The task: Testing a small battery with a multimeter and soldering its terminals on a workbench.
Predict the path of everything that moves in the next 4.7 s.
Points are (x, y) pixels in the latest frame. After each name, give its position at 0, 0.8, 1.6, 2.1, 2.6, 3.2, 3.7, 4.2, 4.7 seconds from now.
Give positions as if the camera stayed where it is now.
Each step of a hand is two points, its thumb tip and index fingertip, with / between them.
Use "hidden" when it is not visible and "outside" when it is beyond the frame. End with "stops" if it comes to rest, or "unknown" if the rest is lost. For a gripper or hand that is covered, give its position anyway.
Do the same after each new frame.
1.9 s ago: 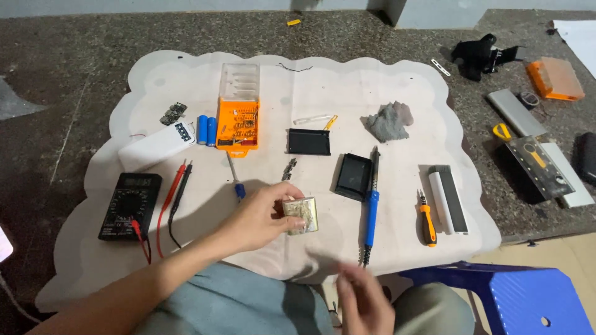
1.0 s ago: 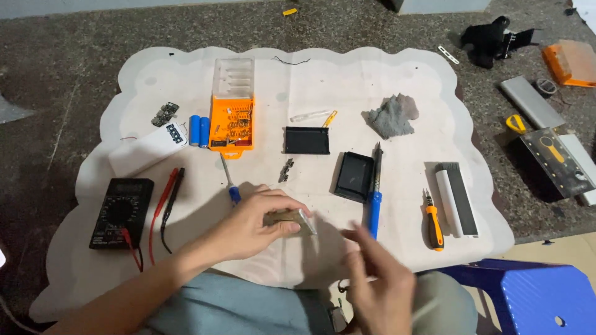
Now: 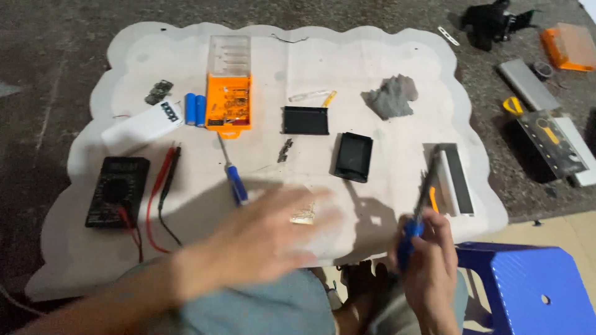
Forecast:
blue-handled soldering iron: (413, 226) (339, 243) (338, 247) (341, 248) (341, 245) (341, 247) (349, 242) (344, 243) (340, 245)
left hand: (316, 266)/(343, 222) (289, 232)/(307, 201) (288, 232)/(307, 201) (288, 232)/(307, 201) (288, 232)/(307, 202) (288, 232)/(308, 202) (291, 233)/(309, 201) (293, 238)/(312, 207) (293, 238)/(312, 208)
right hand: (413, 237)/(419, 212) (355, 272)/(341, 237) (350, 281)/(335, 241) (358, 282)/(340, 243) (357, 275)/(337, 239) (356, 277)/(340, 240) (364, 271)/(348, 238) (362, 271)/(342, 241) (357, 274)/(337, 243)

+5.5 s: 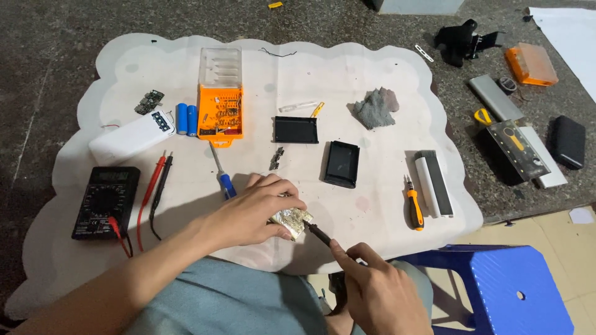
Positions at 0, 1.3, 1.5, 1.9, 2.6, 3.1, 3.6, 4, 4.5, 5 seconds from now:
flat gold foil battery: (292, 221) (291, 220) (291, 220) (293, 219) (308, 221) (295, 216) stops
blue-handled soldering iron: (333, 245) (339, 247) (337, 249) (333, 263) (358, 278) (338, 253) (331, 251) (325, 264) (344, 273) (388, 193)
left hand: (287, 240)/(304, 211) (287, 240)/(306, 210) (288, 239)/(305, 211) (290, 239)/(307, 206) (367, 290)/(372, 289) (307, 244)/(285, 193) (302, 241)/(282, 197) (300, 244)/(283, 204) (369, 313)/(381, 290) (255, 317)/(269, 300)
right hand: (350, 269)/(330, 242) (353, 273)/(336, 242) (350, 274)/(335, 245) (350, 286)/(331, 253) (362, 293)/(360, 267) (350, 278)/(339, 250) (345, 275)/(334, 246) (336, 283)/(325, 261) (349, 285)/(337, 268) (370, 213)/(379, 185)

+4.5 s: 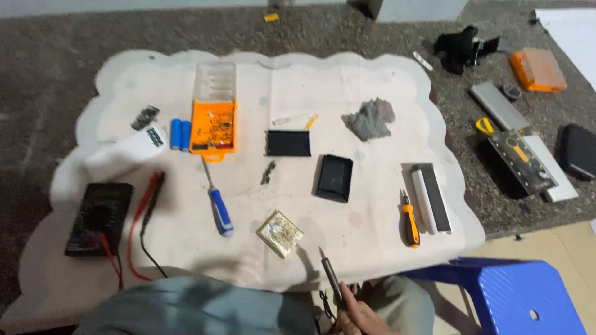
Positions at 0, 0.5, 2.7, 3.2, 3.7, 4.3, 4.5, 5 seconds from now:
flat gold foil battery: (280, 234) (280, 234) (281, 238) (280, 238) (281, 239) (289, 235) (292, 238) (292, 245)
blue-handled soldering iron: (339, 293) (375, 211) (381, 211) stops
blue-handled screwdriver: (215, 195) (215, 195) (313, 272) (306, 282) (301, 295) (327, 268) (324, 275) (320, 291)
left hand: outside/(353, 331) outside/(251, 327) (274, 256)/(296, 230) (274, 256)/(296, 230) (277, 259)/(295, 232) (288, 260)/(301, 219) (290, 265)/(304, 228) (286, 263)/(301, 235)
right hand: (343, 306)/(333, 287) (360, 234)/(370, 204) (324, 311)/(310, 280) (304, 333)/(295, 305) (313, 325)/(307, 296) (325, 271)/(323, 263) (323, 283)/(318, 271) (325, 297)/(317, 286)

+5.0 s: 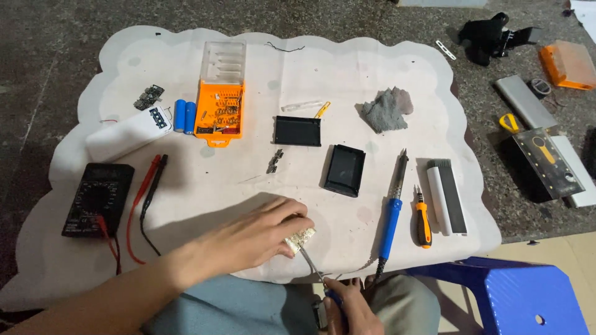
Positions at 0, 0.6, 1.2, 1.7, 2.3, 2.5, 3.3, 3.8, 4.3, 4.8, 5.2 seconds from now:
flat gold foil battery: (298, 237) (297, 233) (294, 214) (285, 209) (286, 210) (285, 209) (287, 210) (281, 208) stops
blue-handled screwdriver: (326, 287) (328, 285) (304, 185) (313, 188) stops
left hand: (291, 255)/(309, 228) (291, 256)/(306, 224) (292, 234)/(297, 203) (293, 235)/(289, 194) (292, 236)/(289, 192) (295, 231)/(289, 191) (290, 235)/(288, 189) outside outside outside outside
right hand: (331, 293)/(323, 281) (331, 290)/(326, 274) (315, 201)/(307, 184) (315, 201)/(316, 182) (318, 205)/(317, 180) (315, 207)/(318, 177) (321, 207)/(318, 181) (322, 204)/(320, 182) (321, 203)/(321, 180) (321, 205)/(320, 180) (322, 208)/(321, 181)

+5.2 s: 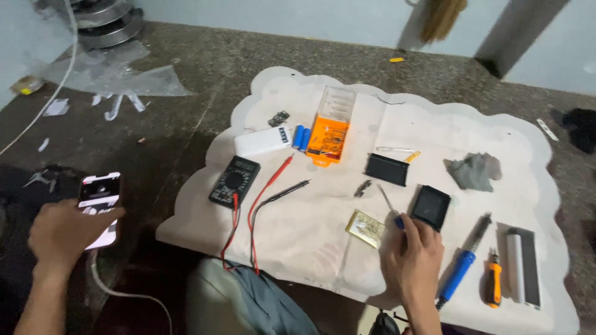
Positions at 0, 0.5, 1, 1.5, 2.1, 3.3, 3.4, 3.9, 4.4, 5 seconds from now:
blue-handled screwdriver: (398, 219) (397, 218) (397, 217) (399, 217) (401, 215) (380, 281) (378, 283) (378, 277) (370, 278) (386, 274)
smartphone with lit screen: (99, 210) (28, 274) hidden hidden hidden hidden hidden hidden hidden hidden
left hand: (124, 211)/(84, 216) (65, 266)/(47, 265) (245, 240)/(238, 217) (372, 252)/(357, 211) (372, 247)/(355, 208) (360, 256)/(359, 220) (360, 254)/(360, 221) (361, 253)/(355, 222) stops
right hand: (399, 238)/(404, 215) (400, 232)/(402, 213) (400, 233)/(405, 212) (403, 236)/(404, 217) (403, 228)/(407, 215) (380, 297)/(381, 278) (378, 297)/(378, 281) (378, 288)/(379, 274) (370, 294)/(375, 276) (381, 270)/(384, 254)

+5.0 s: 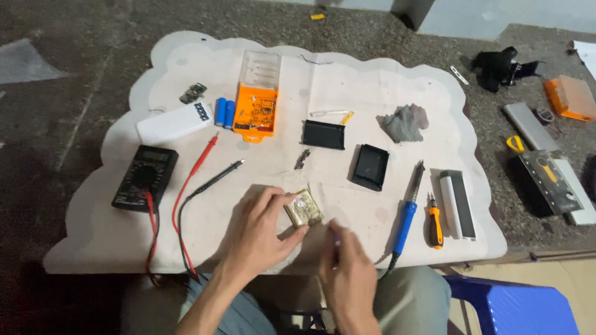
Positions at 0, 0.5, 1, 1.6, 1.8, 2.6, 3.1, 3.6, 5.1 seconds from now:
blue-handled screwdriver: (335, 242) (337, 192) (336, 192) (335, 192) (334, 194) (334, 187) stops
red multimeter probe: (205, 154) (205, 154) (205, 154) (224, 162) (259, 192) (343, 248) (337, 230) (327, 227) (316, 188)
black multimeter probe: (222, 175) (222, 175) (229, 169) (233, 177) (259, 201) (304, 244) (268, 216) (268, 216) (265, 210)
left hand: (305, 227)/(295, 199) (307, 234)/(285, 202) (228, 175)/(225, 172) (226, 190)/(221, 188) (258, 226)/(251, 222) (298, 265)/(294, 268) (263, 221)/(265, 216) (261, 219)/(265, 215) (254, 206)/(263, 203)
right hand: (329, 240)/(330, 222) (340, 208)/(340, 189) (346, 206)/(347, 191) (347, 210)/(345, 195) (347, 218)/(342, 208) (334, 259)/(332, 256) (357, 223)/(334, 247) (343, 227)/(324, 241) (315, 183)/(310, 186)

